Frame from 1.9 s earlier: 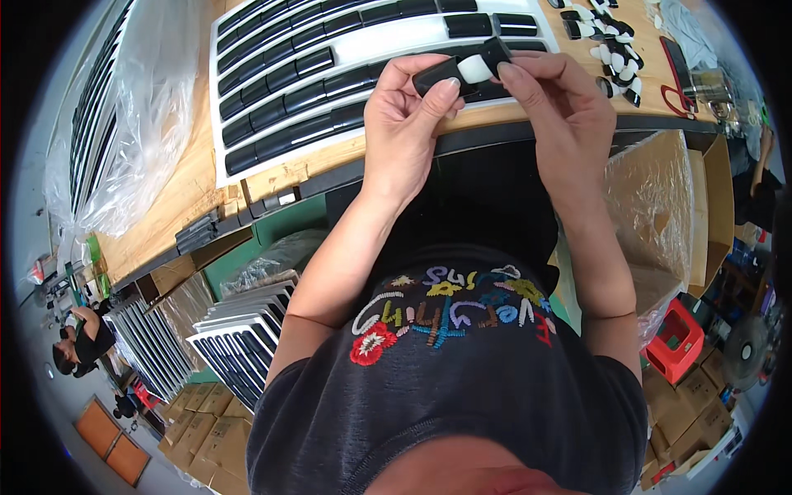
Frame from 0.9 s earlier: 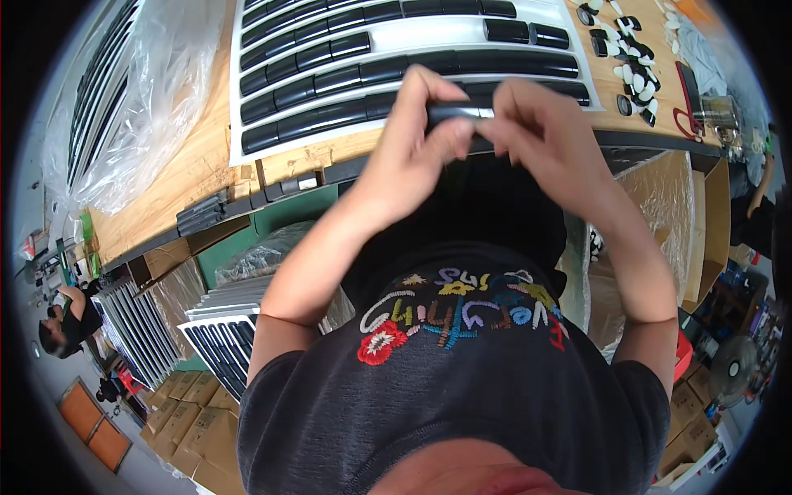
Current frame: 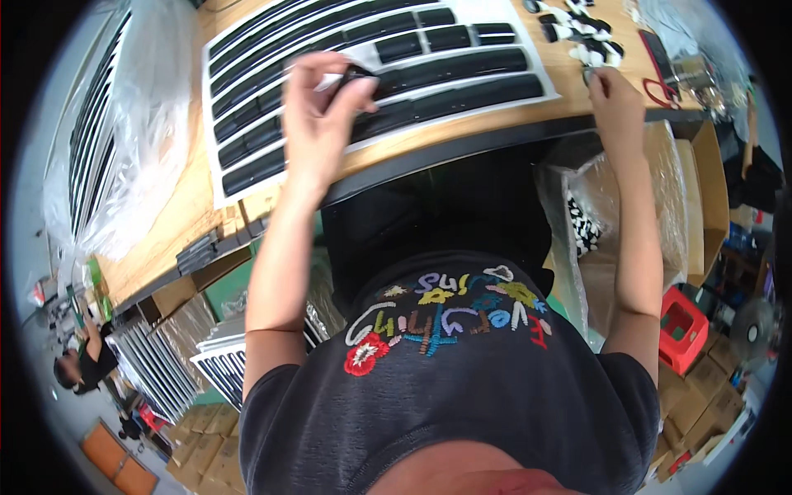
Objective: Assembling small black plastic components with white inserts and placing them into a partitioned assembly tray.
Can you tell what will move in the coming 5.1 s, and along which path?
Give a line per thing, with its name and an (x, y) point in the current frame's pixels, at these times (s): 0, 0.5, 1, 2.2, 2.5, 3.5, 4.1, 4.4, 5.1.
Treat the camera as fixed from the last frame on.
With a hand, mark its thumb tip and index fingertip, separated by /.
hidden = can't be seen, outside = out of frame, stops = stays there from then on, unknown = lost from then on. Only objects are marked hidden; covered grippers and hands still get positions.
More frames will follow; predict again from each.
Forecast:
black plastic cap: (351, 84) (410, 116) (430, 163) (349, 63) stops
black plastic cap: (270, 100) (270, 100) (270, 100) (262, 89) (288, 86) (413, 160) (402, 177) (413, 205) (535, 21)
black base with white insert: (590, 77) (446, 109) (461, 163) hidden hidden hidden hidden hidden hidden
black base with white insert: hidden hidden hidden hidden (609, 78) (463, 151) (455, 166) (452, 200) (559, 24)
left hand: (365, 81)/(348, 59) (418, 114)/(417, 96) (445, 162)/(443, 141) (274, 97)/(275, 87) (297, 83)/(282, 73) (433, 149)/(440, 132) (434, 169)/(435, 150) (445, 204)/(434, 183) (257, 103)/(267, 86)
right hand: (593, 75)/(596, 73) (467, 96)/(465, 100) (420, 59)/(374, 119) (601, 51)/(611, 42) (599, 73)/(603, 65) (449, 13)/(392, 70) (433, 48)/(367, 122) (431, 93)/(377, 156) (564, 19)/(566, 18)

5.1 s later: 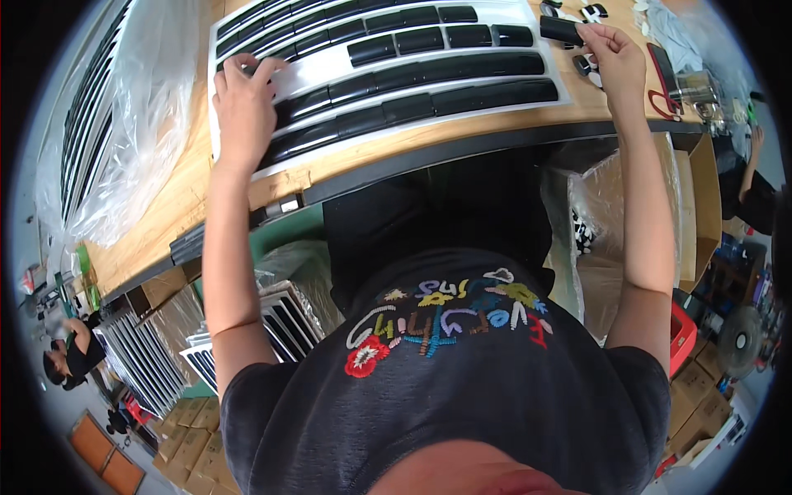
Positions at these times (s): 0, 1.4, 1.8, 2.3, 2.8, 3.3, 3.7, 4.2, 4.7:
black plastic cap: (557, 28) (485, 34) stops
black plastic cap: (257, 79) (460, 102) (450, 130) (427, 118) (524, 32) stops
black plastic cap: (231, 111) (231, 111) (231, 111) (231, 111) (229, 102) (364, 94) (443, 107) (466, 159) (434, 177)
black base with white insert: hidden (530, 81) (483, 128) (457, 114) (533, 31) hidden hidden hidden hidden
black base with white insert: hidden hidden hidden hidden hidden (577, 54) (503, 99) (501, 154) (466, 174)
left hand: (268, 85)/(281, 68) (444, 101)/(442, 89) (455, 122)/(448, 108) (431, 126)/(422, 105) (232, 110)/(236, 101) (375, 98)/(367, 76) (441, 105)/(442, 87) (476, 156)/(468, 138) (454, 177)/(442, 161)
right hand: (582, 29)/(583, 28) (550, 91)/(551, 95) (482, 139)/(504, 146) (457, 119)/(476, 130) (550, 27)/(548, 26) (573, 49)/(585, 47) (530, 92)/(518, 88) (479, 43)/(431, 79) (440, 74)/(393, 116)

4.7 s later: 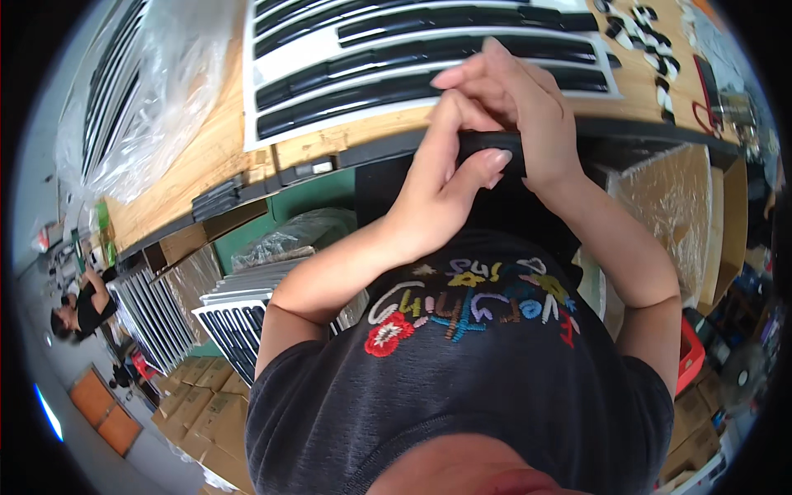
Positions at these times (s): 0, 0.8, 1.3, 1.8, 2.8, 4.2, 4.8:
black plastic cap: (358, 32) (273, 70) hidden hidden hidden hidden hidden
black plastic cap: (485, 150) (569, 24) (531, 22) hidden hidden hidden hidden
black plastic cap: outside outside outside outside (562, 108) (573, 27) (564, 23)
black plastic cap: hidden outside outside hidden hidden outside (550, 67)
black base with white insert: (516, 152) (586, 28) hidden hidden hidden hidden hidden
black base with white insert: hidden hidden hidden hidden (591, 116) (584, 30) hidden
left hand: (504, 153)/(492, 135) (260, 76)/(248, 60) (282, 43)/(276, 24) outside (576, 117)/(571, 95) outside (540, 63)/(540, 50)
right hand: (499, 47)/(444, 85) (588, 27)/(597, 31) (550, 22)/(548, 27) (615, 55)/(613, 39) (628, 29)/(576, 45) (586, 21)/(592, 29) (620, 42)/(628, 27)

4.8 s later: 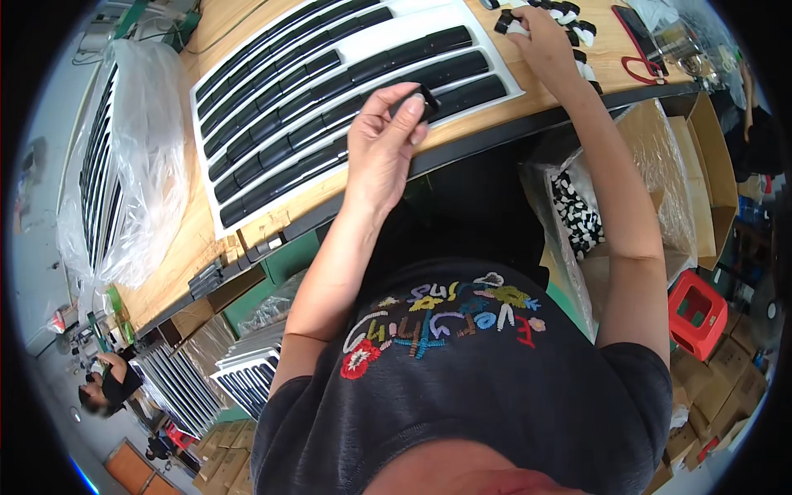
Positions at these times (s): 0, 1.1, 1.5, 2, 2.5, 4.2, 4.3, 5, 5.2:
black plastic cap: (415, 104) (426, 172) (406, 166) (429, 19) stops
black plastic cap: (323, 62) (323, 62) (323, 62) (324, 59) (358, 70) (383, 37) stops
black plastic cap: hidden hidden hidden hidden hidden (280, 75) (284, 68) (326, 126) (316, 146)
black base with white insert: (511, 25) (470, 164) (437, 161) (451, 13) hidden hidden hidden hidden hidden
black base with white insert: hidden hidden hidden hidden hidden outside outside (395, 94) (394, 107)
left hand: (413, 101)/(415, 85) (455, 173)/(448, 148) (431, 163)/(423, 143) (327, 56)/(339, 46) (381, 65)/(369, 52) (301, 73)/(290, 58) (302, 68)/(285, 53) (375, 110)/(369, 92) (369, 125)/(361, 108)
right hand: (515, 31)/(518, 12) (413, 86)/(381, 117) (399, 78)/(372, 117) outside/(460, 4) (522, 19)/(535, 18) outside outside (400, 84)/(399, 90) (403, 90)/(403, 98)

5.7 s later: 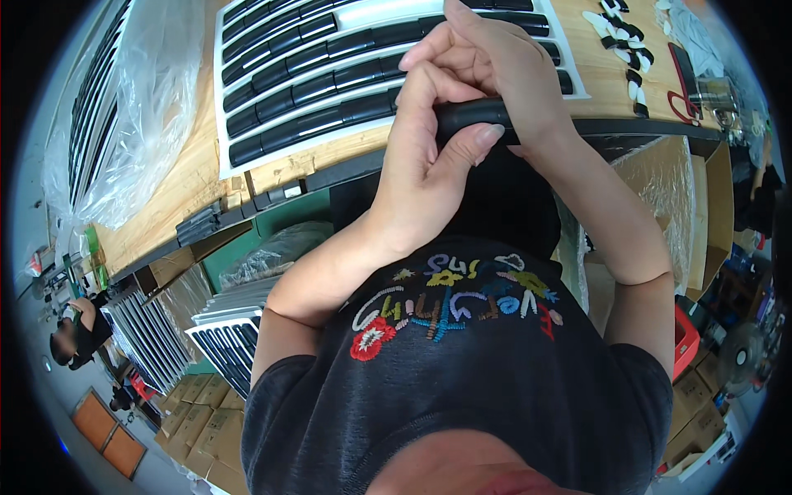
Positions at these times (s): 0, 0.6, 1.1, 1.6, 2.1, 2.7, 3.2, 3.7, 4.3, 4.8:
black plastic cap: (464, 120) outside stops
black plastic cap: (318, 26) (324, 17) (375, 14) (571, 88) (594, 43) (598, 50) (594, 49) outside (430, 52) (433, 68)
black base with white insert: (502, 118) outside hidden hidden hidden hidden hidden hidden hidden hidden
black base with white insert: hidden hidden outside (575, 96) (597, 37) (605, 46) (602, 45) (580, 2) (455, 45) (456, 66)
left hand: (501, 126)/(483, 106) (332, 18)/(340, 8) (392, 6)/outside (562, 106)/(552, 62) (543, 108)/(552, 88) (541, 108)/(549, 91) (541, 106)/(549, 89) (310, 33)/(318, 17) outside/(469, 9) (393, 12)/(469, 55)
right hand: (454, 1)/(407, 65) outside outside (574, 109)/(566, 74) (597, 41)/(589, 23) (606, 52)/(598, 34) (601, 51)/(598, 36) (584, 3)/outside (461, 51)/(449, 47) (459, 66)/(443, 56)

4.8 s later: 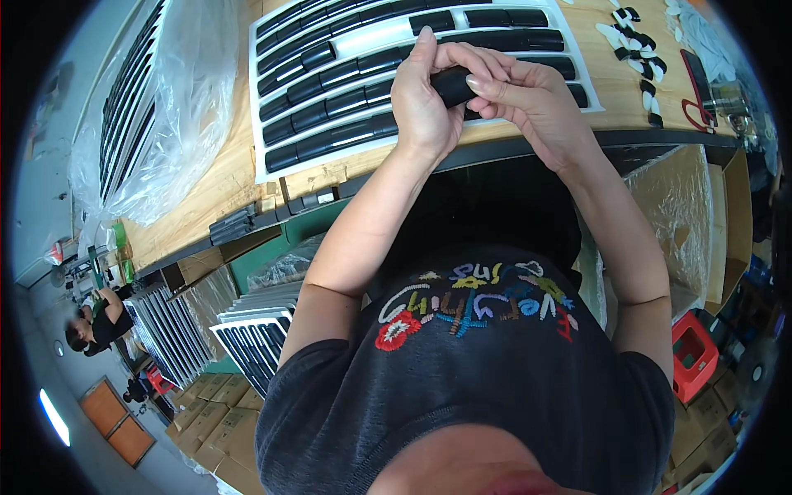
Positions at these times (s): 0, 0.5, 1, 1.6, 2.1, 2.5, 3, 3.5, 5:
black plastic cap: (454, 85) (554, 17) (532, 19) (526, 20) (526, 20) (526, 20) (526, 20) hidden hidden
black plastic cap: (318, 54) (320, 50) (322, 45) (461, 65) (492, 95) (485, 141) (476, 95) (537, 19) hidden
black plastic cap: (288, 71) (288, 71) (288, 71) (288, 71) (288, 71) (288, 71) (288, 71) (292, 63) (491, 121)
black base with white insert: (475, 83) (573, 19) hidden hidden hidden hidden hidden hidden hidden
black base with white insert: hidden hidden hidden (562, 10) (528, 94) (527, 142) (505, 95) (554, 20) hidden
left hand: (416, 34)/(486, 73) (364, 33)/(376, 23) (330, 40)/(332, 32) (465, 63)/(468, 45) (498, 88)/(498, 74) (506, 149)/(495, 132) (456, 107)/(452, 86) (295, 68)/(300, 58) (514, 135)/(511, 109)
right hand: (478, 83)/(464, 73) (579, 21)/(572, 19) (551, 13)/(558, 20) (579, 16)/(572, 16) (533, 102)/(555, 114) (523, 165)/(558, 171) (510, 96)/(528, 104) (547, 10)/(559, 26) (549, 126)/(559, 115)

